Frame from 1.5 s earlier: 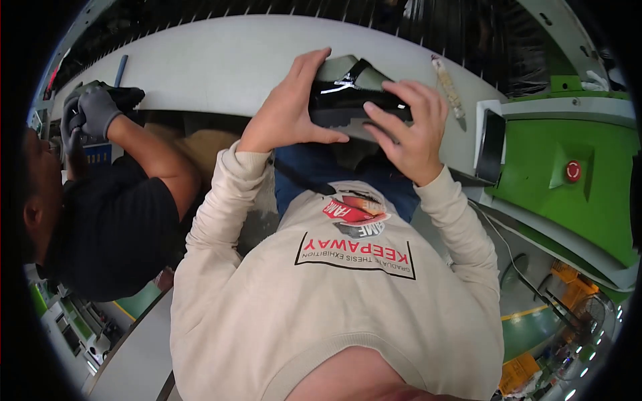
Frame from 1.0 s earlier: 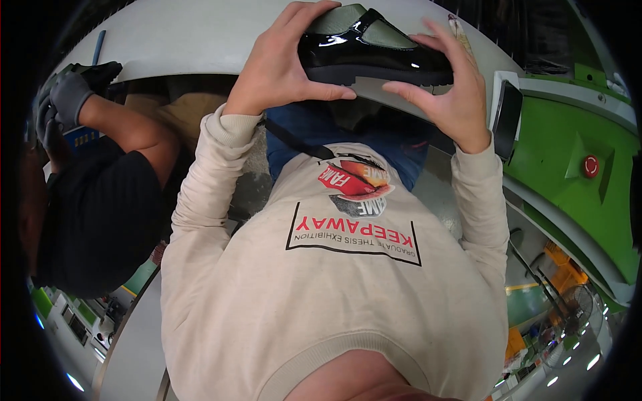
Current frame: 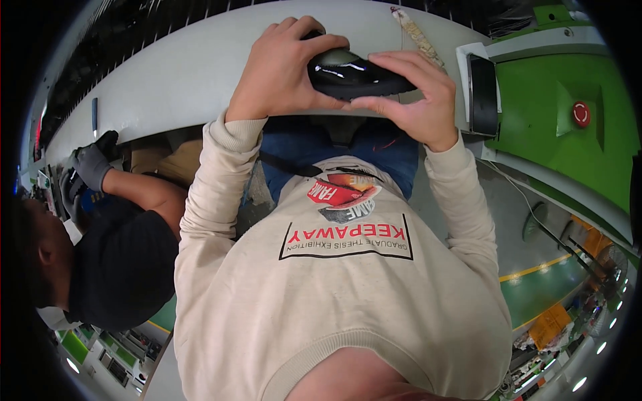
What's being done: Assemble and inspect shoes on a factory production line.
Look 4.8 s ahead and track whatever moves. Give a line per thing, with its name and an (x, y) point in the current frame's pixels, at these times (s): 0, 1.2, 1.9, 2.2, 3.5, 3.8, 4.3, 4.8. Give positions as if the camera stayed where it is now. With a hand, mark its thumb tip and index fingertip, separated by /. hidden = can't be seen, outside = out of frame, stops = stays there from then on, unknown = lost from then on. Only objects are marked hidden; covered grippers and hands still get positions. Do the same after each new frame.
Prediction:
black patent strap shoe with sole on green last: (349, 74) (325, 55) (321, 64) (327, 60) (312, 65) (323, 66) (354, 81) (359, 84)
left hand: (342, 100)/(346, 44) (315, 80)/(273, 33) (304, 88)/(276, 43) (285, 64)/(269, 37) (294, 25)/outside (316, 28)/outside (358, 48)/(355, 7) (389, 78)/(352, 10)
right hand: (364, 99)/(376, 59) (332, 86)/(365, 22) (335, 95)/(365, 31) (337, 95)/(367, 31) (346, 118)/(359, 66) (351, 122)/(377, 69) (355, 127)/(388, 78) (353, 164)/(406, 60)

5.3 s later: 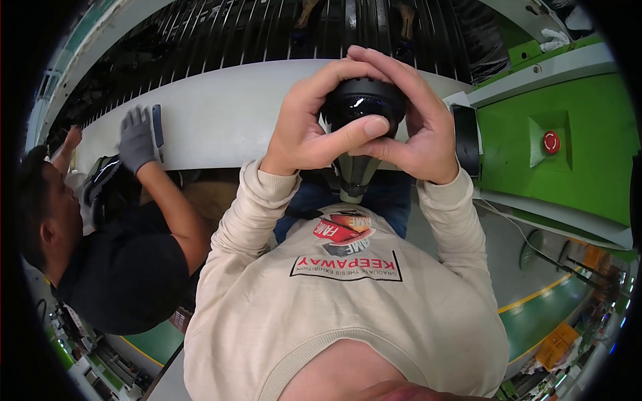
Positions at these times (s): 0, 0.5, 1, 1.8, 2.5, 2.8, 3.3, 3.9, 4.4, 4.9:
black patent strap shoe with sole on green last: (359, 130) (359, 118) (366, 92) (364, 126) (376, 139) (375, 134) (374, 129) (374, 101) (379, 137) (383, 147)
knife with tape-wrapped handle: hidden hidden hidden (418, 92) (413, 216) (413, 208) (418, 190) (394, 159) (465, 90) (462, 94)
left hand: (381, 127)/(372, 75) (371, 100)/(367, 58) (376, 69)/(375, 42) (377, 116)/(382, 70) (395, 138)/(409, 90) (392, 134)/(408, 87) (392, 132)/(406, 86) (391, 92)/(406, 59) (399, 129)/(411, 87) (404, 168)/(427, 124)
right hand: (349, 150)/(365, 56) (350, 117)/(355, 53) (360, 84)/(382, 20) (408, 93)/(413, 79) (362, 272)/(395, 234) (367, 262)/(393, 227) (380, 234)/(397, 206) (346, 178)/(385, 170) (414, 98)/(408, 61) (429, 151)/(413, 105)

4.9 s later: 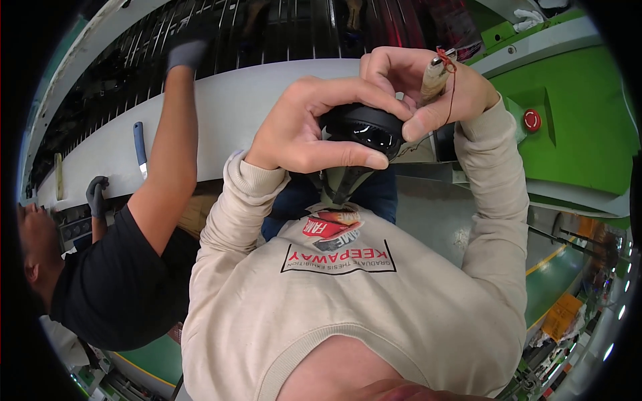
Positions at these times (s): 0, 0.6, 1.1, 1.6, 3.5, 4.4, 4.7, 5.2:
black patent strap shoe with sole on green last: (356, 145) (337, 118) (330, 111) (332, 108) hidden hidden hidden hidden
knife with tape-wrapped handle: (432, 82) (401, 58) (395, 101) (400, 107) stops
left hand: (379, 164)/(399, 117) (350, 93)/(359, 56) (343, 72)/(348, 37) (341, 60)/(347, 36) (300, 135)/(296, 131) (301, 135)/(298, 131) (291, 140)/(290, 136) (166, 246)/(49, 198)
right hand: (403, 144)/(383, 99) (374, 69)/(355, 52) (395, 108)/(400, 86) (315, 179)/(355, 111) unknown

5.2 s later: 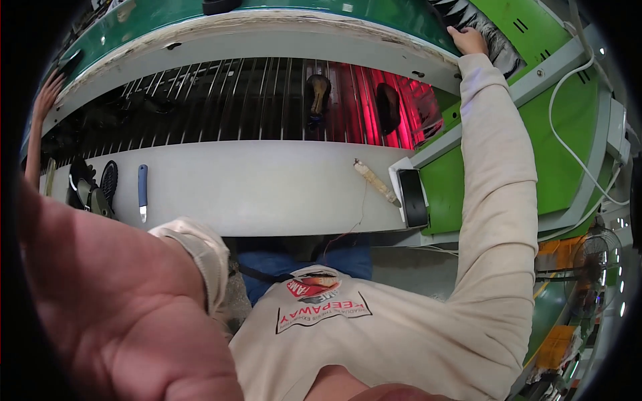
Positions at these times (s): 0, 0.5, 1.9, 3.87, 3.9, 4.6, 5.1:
black rubber sole: hidden (427, 1) (364, 100) (289, 174) (288, 174) (284, 172) (292, 161)
black patent shoe upper on green last: (317, 98) (317, 98) hidden (306, 97) (305, 97) (331, 150) (335, 149)
right hand: (445, 24)/(461, 28) (454, 23)/(458, 19) (364, 53)/(398, 21) (310, 113)/(290, 104) (312, 113)/(291, 104) (329, 177)/(358, 140) (333, 171)/(357, 136)

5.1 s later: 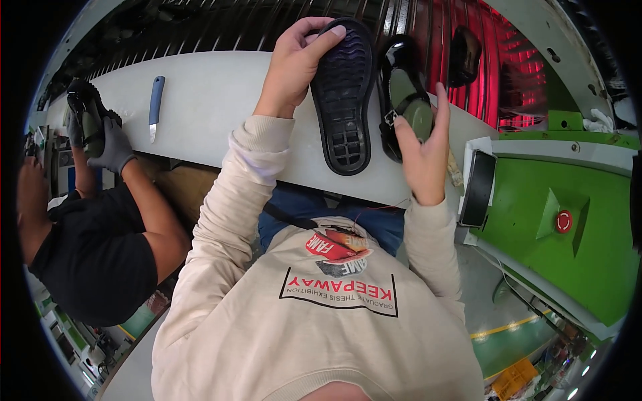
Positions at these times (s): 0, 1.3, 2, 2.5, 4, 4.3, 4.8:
black patent shoe upper on green last: (405, 98) (400, 135) (381, 157) (370, 164) (364, 165) stops
left hand: (339, 31)/(338, 23) (260, 13)/(342, 18) (391, 117)/(368, 32) (396, 150)/(377, 54) (404, 140)/(377, 55) (404, 136)/(377, 61) (402, 139)/(372, 73)
right hand: (396, 124)/(437, 90) (367, 199)/(425, 148) (354, 220)/(411, 165) (345, 234)/(393, 178) (346, 232)/(395, 174) stops

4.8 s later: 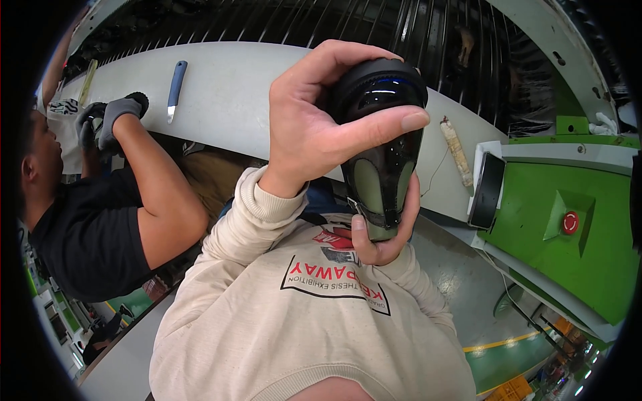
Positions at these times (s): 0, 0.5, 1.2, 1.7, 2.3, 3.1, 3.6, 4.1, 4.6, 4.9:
black rubber sole: (373, 82) (373, 81) (376, 85) (394, 103) (417, 111) (382, 105) (377, 143) (383, 142) (383, 130) (383, 128)
black patent shoe upper on green last: (381, 155) (380, 156) (386, 155) (425, 147) (447, 148) (423, 126) (378, 174) (384, 172) (387, 160) (380, 152)
left hand: (420, 121)/(394, 60) (416, 126)/(400, 60) (424, 123)/(415, 64) (424, 141)/(423, 62) (403, 129)/(410, 86) (368, 122)/(367, 87) (344, 184)/(346, 140) (354, 185)/(368, 131) (357, 172)/(373, 116) (352, 164)/(356, 101)
right hand: (358, 222)/(409, 164) (358, 220)/(405, 165) (364, 214)/(415, 163) (388, 207)/(435, 153) (423, 213)/(436, 164) (412, 190)/(446, 135) (410, 197)/(381, 170) (411, 195)/(384, 163) (410, 183)/(388, 146) (422, 193)/(405, 150)

